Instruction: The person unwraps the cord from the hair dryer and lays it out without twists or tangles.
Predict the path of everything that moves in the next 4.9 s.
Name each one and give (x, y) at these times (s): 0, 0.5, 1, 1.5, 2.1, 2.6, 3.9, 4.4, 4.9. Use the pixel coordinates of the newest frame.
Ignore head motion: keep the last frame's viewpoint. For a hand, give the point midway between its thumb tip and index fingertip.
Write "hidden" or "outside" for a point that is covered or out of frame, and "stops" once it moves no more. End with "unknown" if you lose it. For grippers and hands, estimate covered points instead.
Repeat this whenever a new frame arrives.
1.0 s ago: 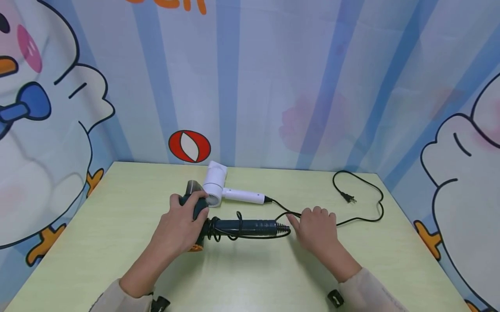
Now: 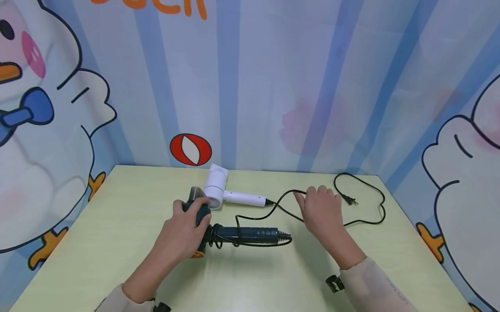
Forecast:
black power cord of the green hair dryer: (239, 229) (238, 228) (235, 228) (237, 227) (248, 243) (242, 246) (240, 249) (252, 244) (253, 246)
right hand: (299, 199) (301, 193) (301, 192) (301, 193) (298, 220) (294, 240) (295, 253) (298, 233) (300, 221)

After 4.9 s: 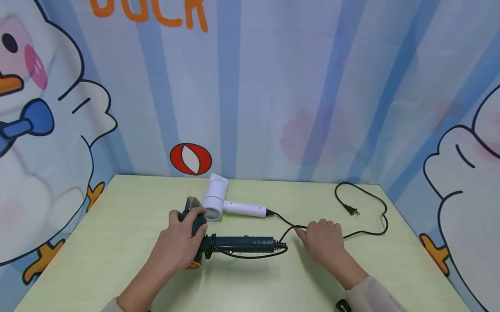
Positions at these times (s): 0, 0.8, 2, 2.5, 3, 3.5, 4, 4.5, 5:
black power cord of the green hair dryer: (254, 257) (243, 235) (244, 236) (245, 236) (248, 256) (245, 272) (241, 286) stops
right hand: (301, 231) (303, 213) (304, 200) (303, 212) (302, 232) (293, 248) (291, 257) (294, 255) (297, 253)

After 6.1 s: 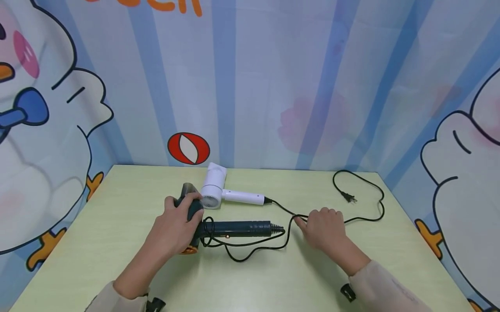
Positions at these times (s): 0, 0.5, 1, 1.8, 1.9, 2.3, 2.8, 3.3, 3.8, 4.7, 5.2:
dark green hair dryer: (214, 229) (213, 229) (211, 230) (209, 228) (208, 228) (204, 229) (200, 229) (203, 231) (207, 233) stops
black power cord of the green hair dryer: (242, 260) (243, 252) (242, 252) (260, 244) (262, 245) (266, 245) (268, 240) (264, 250) stops
left hand: (205, 200) (205, 200) (203, 201) (200, 200) (199, 200) (195, 201) (192, 201) (195, 203) (198, 203) stops
right hand: (302, 220) (302, 212) (303, 209) (338, 230) (342, 234) (355, 249) (369, 260) (362, 248) (315, 220) (293, 221) (276, 240)

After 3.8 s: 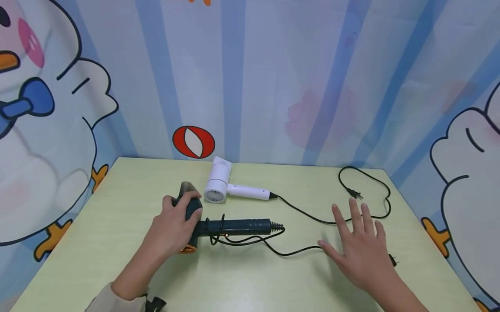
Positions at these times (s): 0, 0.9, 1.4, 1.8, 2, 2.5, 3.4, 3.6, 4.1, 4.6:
black power cord of the green hair dryer: (270, 248) (270, 248) (270, 248) (272, 244) (272, 243) (273, 243) (260, 221) (260, 221) (246, 217) (243, 216)
right hand: (321, 217) (299, 217) (282, 236) (287, 244) (286, 244) (284, 247) (288, 220) (288, 214) (288, 201) (292, 196)

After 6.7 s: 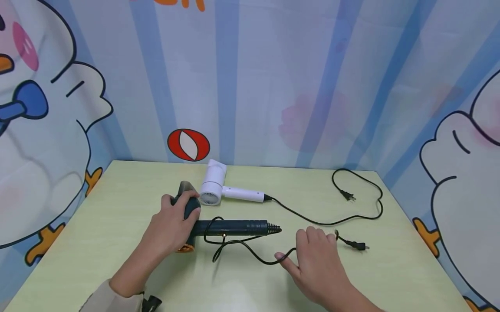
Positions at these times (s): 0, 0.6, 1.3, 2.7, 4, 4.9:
black power cord of the green hair dryer: (238, 242) (235, 249) (238, 244) (241, 244) (248, 220) (242, 214)
right hand: (286, 247) (282, 263) (283, 252) (288, 223) (290, 195) (287, 192)

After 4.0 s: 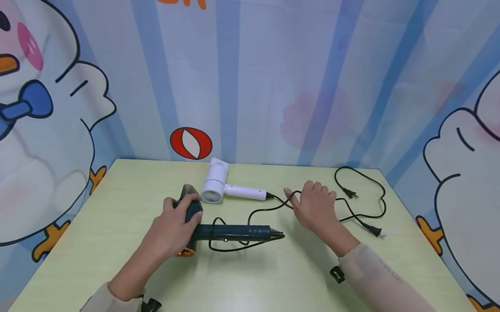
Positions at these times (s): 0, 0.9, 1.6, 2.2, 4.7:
dark green hair dryer: (212, 232) (210, 233) (208, 229) (205, 225) (198, 225)
black power cord of the green hair dryer: (250, 218) (244, 212) (245, 241) (256, 266) hidden
left hand: (205, 202) (203, 203) (201, 201) (197, 198) (190, 200)
right hand: (292, 193) (289, 190) (287, 203) (287, 235) unknown

